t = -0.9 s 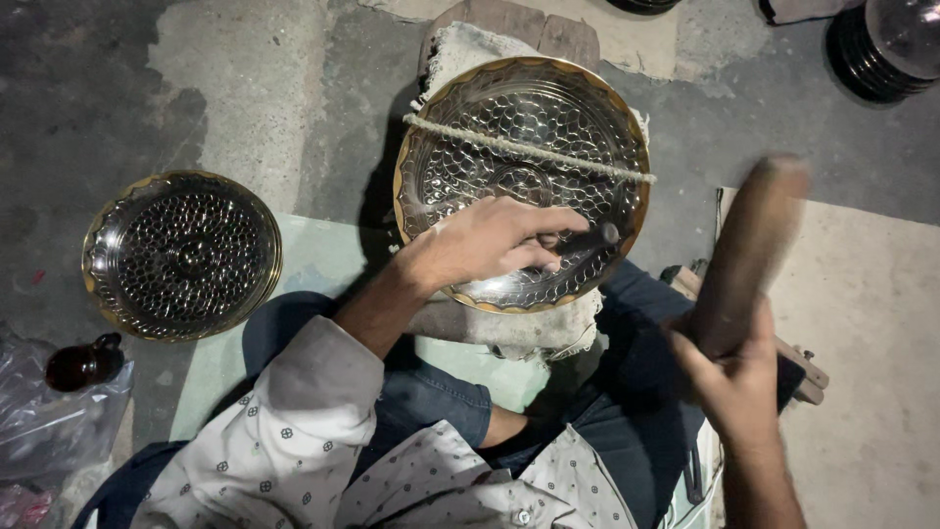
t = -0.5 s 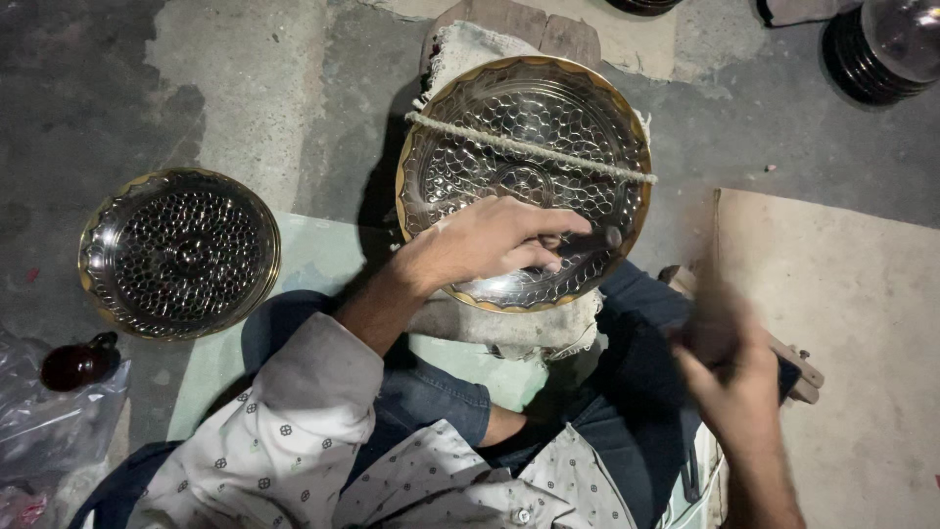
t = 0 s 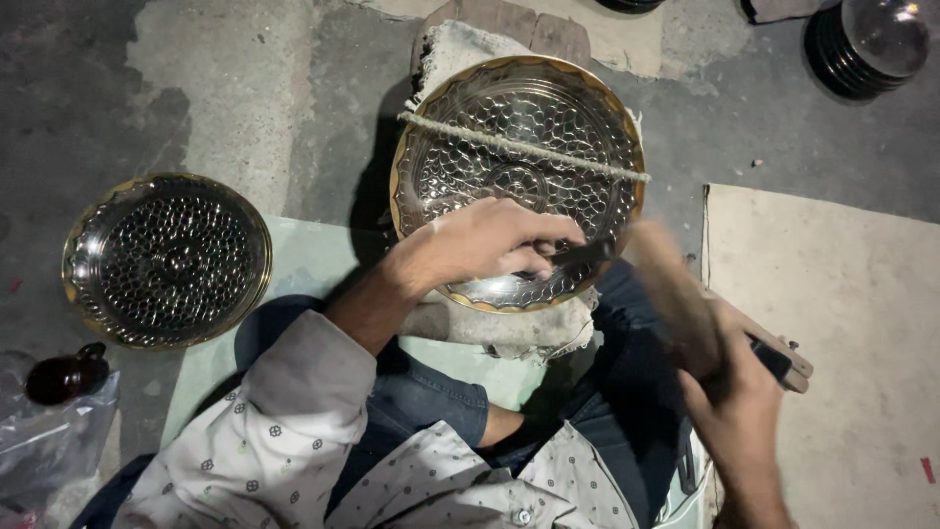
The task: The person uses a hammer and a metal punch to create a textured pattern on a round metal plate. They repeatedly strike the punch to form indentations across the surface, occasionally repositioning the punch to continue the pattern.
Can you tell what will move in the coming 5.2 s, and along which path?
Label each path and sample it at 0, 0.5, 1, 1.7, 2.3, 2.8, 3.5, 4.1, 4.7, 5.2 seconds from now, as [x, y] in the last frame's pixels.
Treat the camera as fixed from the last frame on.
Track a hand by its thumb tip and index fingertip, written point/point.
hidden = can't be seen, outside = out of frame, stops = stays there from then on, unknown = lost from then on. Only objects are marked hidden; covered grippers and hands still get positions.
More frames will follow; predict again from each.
wooden mallet stick: [681, 312] [676, 373] [665, 342] [655, 338] [659, 352] [735, 375] [678, 338] [708, 94] [640, 141] [668, 178]
metal punch: [579, 254] [577, 266] [581, 264] [585, 266] [583, 269] [581, 274] [482, 229] [503, 227] stops
left hand: [550, 275]/[585, 237] [542, 288]/[585, 257] [541, 288]/[580, 259] [546, 285]/[587, 254] [545, 286]/[587, 258] [538, 286]/[582, 261] [511, 254]/[487, 224] [530, 249]/[499, 214] [527, 252]/[502, 219] [525, 253]/[504, 222]
right hand: [675, 372]/[718, 309] [627, 426]/[675, 379] [632, 400]/[683, 350] [640, 404]/[699, 346] [634, 409]/[683, 362] [648, 415]/[711, 371] [645, 394]/[680, 338] [688, 202]/[697, 132] [684, 184]/[670, 134] [698, 193]/[675, 141]

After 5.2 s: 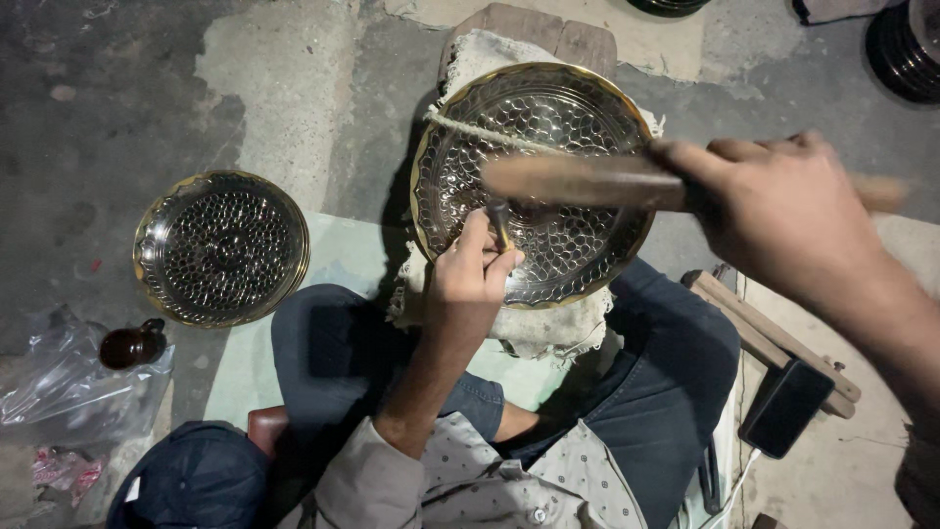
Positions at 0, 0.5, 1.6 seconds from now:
wooden mallet stick: [654, 184] [665, 111] [717, 142]
metal punch: [499, 226] [498, 225] [407, 109]
left hand: [516, 253]/[496, 224] [517, 251]/[497, 224] [435, 96]/[435, 126]
right hand: [682, 199]/[660, 148] [676, 195]/[682, 116] [656, 215]/[692, 164]

